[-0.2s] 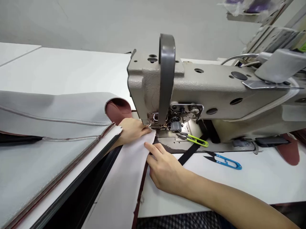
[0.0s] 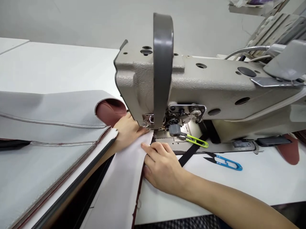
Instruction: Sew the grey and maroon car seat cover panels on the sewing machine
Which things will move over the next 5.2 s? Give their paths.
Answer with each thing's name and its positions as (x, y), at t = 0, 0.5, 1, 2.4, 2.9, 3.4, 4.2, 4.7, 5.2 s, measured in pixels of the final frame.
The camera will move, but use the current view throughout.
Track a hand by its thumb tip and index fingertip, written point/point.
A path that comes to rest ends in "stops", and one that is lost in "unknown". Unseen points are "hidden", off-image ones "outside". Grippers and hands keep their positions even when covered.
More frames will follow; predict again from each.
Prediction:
grey and maroon car seat cover: (62, 156) (68, 155) (68, 158) (48, 171) (44, 182) (44, 181) hidden (3, 207) (28, 179)
black fabric strap: (190, 153) (190, 153) (190, 153) (190, 153) (190, 153) (174, 172) (155, 203) (138, 154) (149, 138)
left hand: (148, 126)/(149, 124) (146, 130)/(145, 134) (147, 131)/(149, 126) (151, 150)/(149, 135) (142, 158)/(146, 159) (148, 150)/(149, 149) (160, 186)/(161, 185) (142, 148)/(147, 145) (146, 135)/(147, 131)
right hand: (144, 165)/(145, 160) (148, 165)/(147, 165) (150, 161)/(148, 164) (137, 198)/(136, 193) outside (175, 175)/(172, 178) (158, 194)/(158, 209) (161, 160)/(148, 155) (156, 161)/(144, 159)

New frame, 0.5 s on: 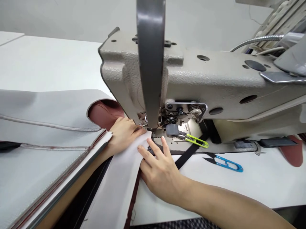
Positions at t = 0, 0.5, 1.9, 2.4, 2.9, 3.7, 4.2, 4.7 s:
grey and maroon car seat cover: (60, 156) (59, 159) (36, 174) (32, 184) (32, 184) hidden outside (15, 182)
black fabric strap: (188, 154) (188, 154) (188, 154) (188, 154) (173, 173) (150, 209) (133, 155) (146, 138)
left hand: (144, 129)/(143, 134) (145, 130)/(148, 125) (149, 150)/(147, 135) (139, 159)/(144, 159) (146, 150)/(147, 149) (155, 193)/(157, 190) (138, 149)/(144, 145) (144, 135)/(145, 131)
right hand: (145, 166)/(144, 166) (147, 162)/(146, 165) (133, 200)/(132, 195) outside (173, 177)/(170, 179) (154, 199)/(154, 215) (159, 162)/(146, 156) (154, 162)/(141, 159)

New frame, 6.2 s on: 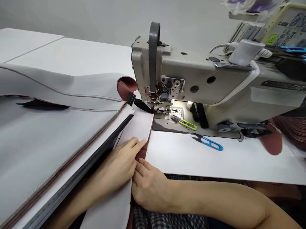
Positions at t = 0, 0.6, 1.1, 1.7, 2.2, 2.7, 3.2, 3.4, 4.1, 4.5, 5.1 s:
grey and maroon car seat cover: (67, 137) (77, 118) (81, 113) (79, 117) (79, 110) (83, 104) (43, 143) (53, 126) (83, 97) (91, 91) (95, 87)
left hand: (130, 154)/(145, 146) (140, 136)/(148, 135) (142, 122)/(148, 124) (141, 133)/(147, 132) (139, 126)/(146, 128) (145, 124)/(148, 124) (140, 135)/(148, 133) (139, 143)/(149, 139) (140, 129)/(147, 131) (145, 122)/(149, 125) (149, 126)/(149, 126)
right hand: (130, 185)/(127, 175) (140, 156)/(138, 155) (146, 134)/(144, 134) (146, 154)/(142, 142) (143, 158)/(138, 148) (147, 143)/(142, 138) (148, 142)/(146, 143) (146, 150)/(144, 147) (150, 136)/(147, 137) (154, 131)/(149, 127) (191, 114)/(192, 114)

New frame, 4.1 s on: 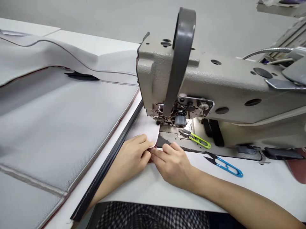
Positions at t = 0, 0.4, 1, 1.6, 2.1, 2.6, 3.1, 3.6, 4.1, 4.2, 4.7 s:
grey and maroon car seat cover: (67, 124) (81, 114) (85, 111) (34, 163) (34, 163) (34, 163) (34, 163) (34, 163) (63, 123) (68, 121) (82, 109)
black fabric strap: hidden hidden hidden (207, 132) (245, 149) (189, 190) (177, 197) (172, 188) (154, 130) (155, 130) (149, 127)
bunch of black fabric straps: (213, 132) (213, 132) (213, 132) (214, 127) (216, 145) stops
left hand: (145, 148)/(153, 149) (150, 138)/(155, 140) (156, 145)/(155, 143) (198, 147)/(200, 148) (224, 136)/(217, 140) (190, 170)/(188, 160) (176, 188)/(181, 184) (172, 185)/(178, 180) (149, 129)/(152, 133) (151, 133)/(152, 137) (150, 128)/(151, 132)
right hand: (157, 158)/(153, 157) (161, 151)/(155, 145) (204, 128)/(204, 127) (212, 137)/(211, 135) (253, 163)/(252, 163) (198, 218)/(185, 226) (181, 194)/(182, 212) (181, 188)/(179, 183) (161, 136)/(157, 131) (159, 139)/(155, 136) (162, 150)/(154, 146)

